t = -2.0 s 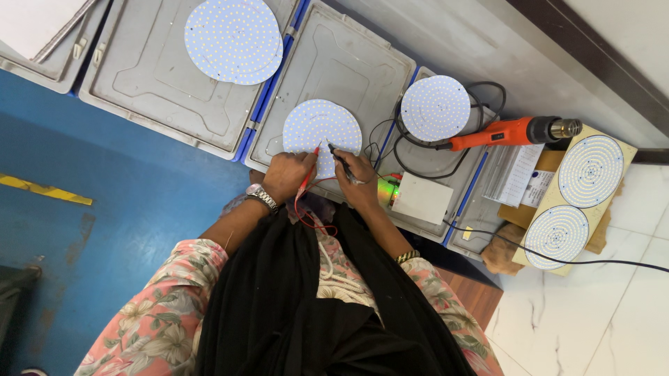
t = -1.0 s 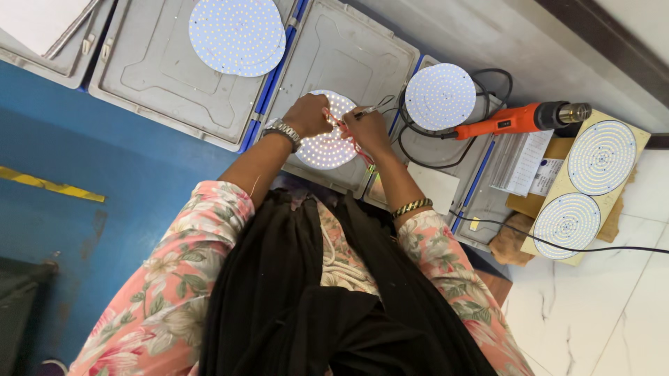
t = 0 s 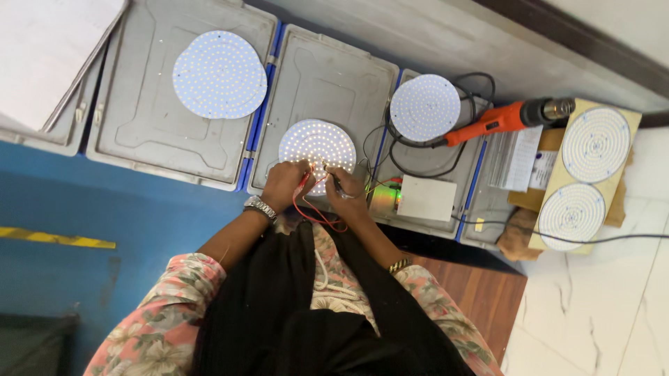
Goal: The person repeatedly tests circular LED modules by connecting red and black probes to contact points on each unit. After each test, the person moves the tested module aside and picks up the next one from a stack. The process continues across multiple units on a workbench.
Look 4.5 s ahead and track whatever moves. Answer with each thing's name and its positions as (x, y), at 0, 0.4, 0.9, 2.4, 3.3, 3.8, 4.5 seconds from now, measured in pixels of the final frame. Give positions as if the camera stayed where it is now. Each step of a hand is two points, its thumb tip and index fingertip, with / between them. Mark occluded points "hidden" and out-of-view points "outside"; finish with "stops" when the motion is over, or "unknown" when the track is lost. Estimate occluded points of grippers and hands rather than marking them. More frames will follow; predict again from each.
red test probe: (304, 180) (313, 154) (318, 149) (290, 181) (240, 178) (241, 165) (251, 147)
black test probe: (334, 180) (337, 154) (337, 146) (350, 134) (357, 101) (310, 112) (322, 87)
round white LED module: (319, 157) (319, 157) (319, 157) (316, 156) (334, 148) (319, 147) (329, 133)
left hand: (314, 177)/(305, 173) (313, 160)/(308, 152) (316, 158)/(311, 150) (293, 175)/(291, 164) (245, 171)/(240, 164) (246, 156)/(240, 153) (250, 143)/(244, 141)
right hand: (327, 178)/(326, 170) (331, 151)/(330, 158) (326, 145)/(329, 156) (337, 146)/(338, 135) (341, 123)/(349, 108) (313, 143)/(309, 125) (324, 122)/(323, 98)

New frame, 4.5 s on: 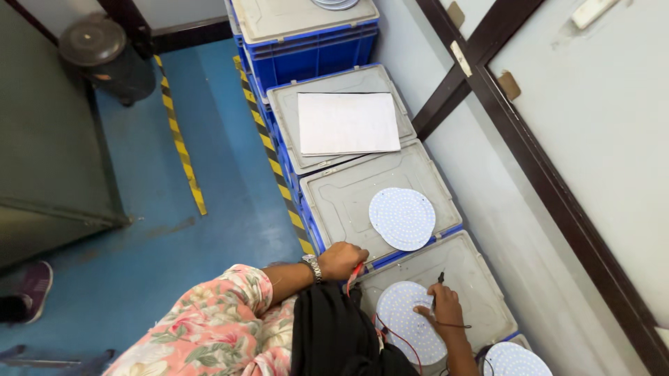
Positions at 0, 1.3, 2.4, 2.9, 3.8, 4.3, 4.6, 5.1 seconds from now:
red test probe: (356, 272) (360, 268) (351, 261) (354, 288) (355, 306) (357, 307) (372, 322) (376, 326)
black test probe: (438, 287) (438, 288) (441, 238) (452, 284) (439, 341) (410, 308) (416, 344) outside
round white LED module: (412, 322) (410, 316) (417, 219) (405, 228) stops
left hand: (359, 269)/(357, 263) (361, 264)/(362, 258) (353, 260)/(353, 252) (356, 287)/(361, 282) (362, 309)/(367, 302) (360, 312)/(366, 305) (379, 327)/(382, 320) (382, 330)/(384, 324)
right hand: (416, 310)/(431, 295) (415, 310)/(431, 294) (421, 231)/(439, 227) (440, 278)/(448, 272) (407, 329)/(431, 332) (394, 334)/(401, 315) (395, 352)/(404, 343) (395, 374)/(411, 374)

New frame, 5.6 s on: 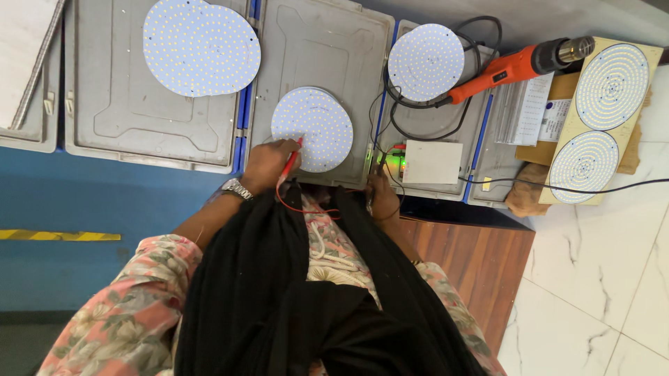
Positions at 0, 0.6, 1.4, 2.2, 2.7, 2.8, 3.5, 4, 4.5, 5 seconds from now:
red test probe: (292, 160) (297, 160) (300, 160) (302, 163) (302, 158) stops
black test probe: (380, 165) (337, 160) (334, 157) (333, 157) (335, 152) stops
right hand: (368, 187)/(370, 177) (332, 165)/(332, 153) (331, 159)/(330, 150) (330, 158)/(330, 150) (333, 152)/(332, 145) stops

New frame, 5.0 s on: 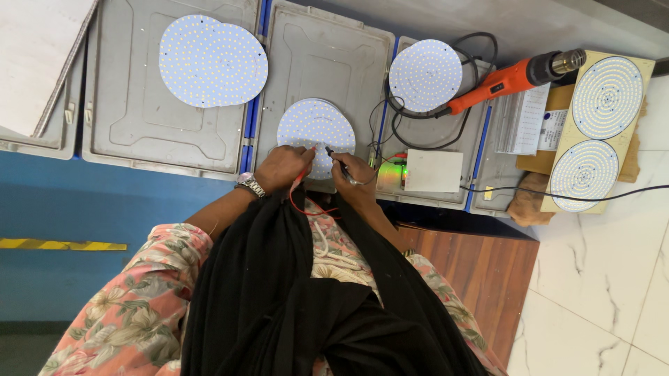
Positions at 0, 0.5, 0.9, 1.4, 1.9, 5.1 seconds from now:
red test probe: (307, 166) (313, 157) (327, 137) (325, 138) (309, 175) hidden
black test probe: (338, 160) (340, 159) (349, 135) (350, 134) (337, 174) (333, 72)
left hand: (310, 163)/(308, 155) (311, 155)/(312, 153) (317, 145)/(320, 134) (320, 147)/(320, 139) (312, 164)/(311, 160) (299, 139)/(293, 129)
right hand: (335, 161)/(335, 154) (333, 157)/(333, 153) (332, 135)/(333, 142) (334, 133)/(336, 136) (331, 172)/(329, 164) (332, 74)/(330, 66)

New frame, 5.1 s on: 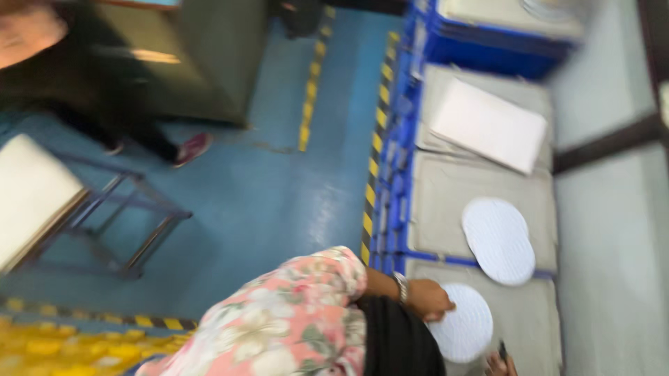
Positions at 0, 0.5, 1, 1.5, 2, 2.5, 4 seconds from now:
red test probe: hidden (395, 317) (408, 318) (413, 320) (413, 321) (413, 322) (428, 311)
black test probe: (504, 355) outside (431, 355) (431, 364) (431, 366) (431, 366) (432, 350)
left hand: (432, 318)/(440, 311) (401, 323)/(405, 314) (413, 325)/(416, 317) (419, 325)/(420, 317) (420, 326)/(419, 317) (421, 327)/(419, 318) (433, 320)/(428, 313)
right hand: (503, 354)/(507, 351) (426, 373)/(431, 368) (427, 354)/(436, 349) (426, 364)/(435, 359) (427, 366)/(435, 360) (427, 366)/(436, 361) (428, 345)/(435, 342)

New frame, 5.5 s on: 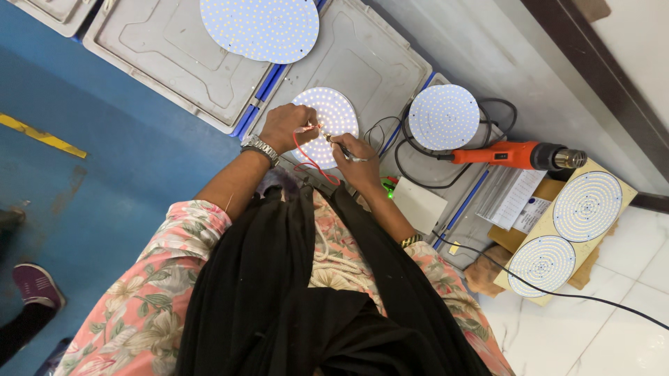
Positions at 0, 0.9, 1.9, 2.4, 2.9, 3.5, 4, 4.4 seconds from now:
red test probe: (306, 128) (316, 118) (303, 113) (271, 133) (279, 133) (290, 142) (324, 143) (326, 139)
black test probe: (341, 147) (343, 127) (352, 55) (345, 28) outside (364, 40) (382, 122) (374, 129)
round white LED module: (321, 127) (321, 127) (339, 105) (338, 85) outside (293, 11) stops
left hand: (316, 129)/(313, 128) (324, 124)/(319, 115) (300, 106)/(298, 94) (271, 134)/(262, 124) (277, 131)/(267, 124) (293, 140)/(287, 132) (329, 142)/(327, 133) (333, 137)/(329, 129)
right hand: (334, 146)/(334, 138) (333, 125)/(337, 126) (341, 79)/(343, 61) (339, 56)/(339, 39) outside (348, 26)/(349, 11) (379, 124)/(376, 113) (374, 129)/(370, 120)

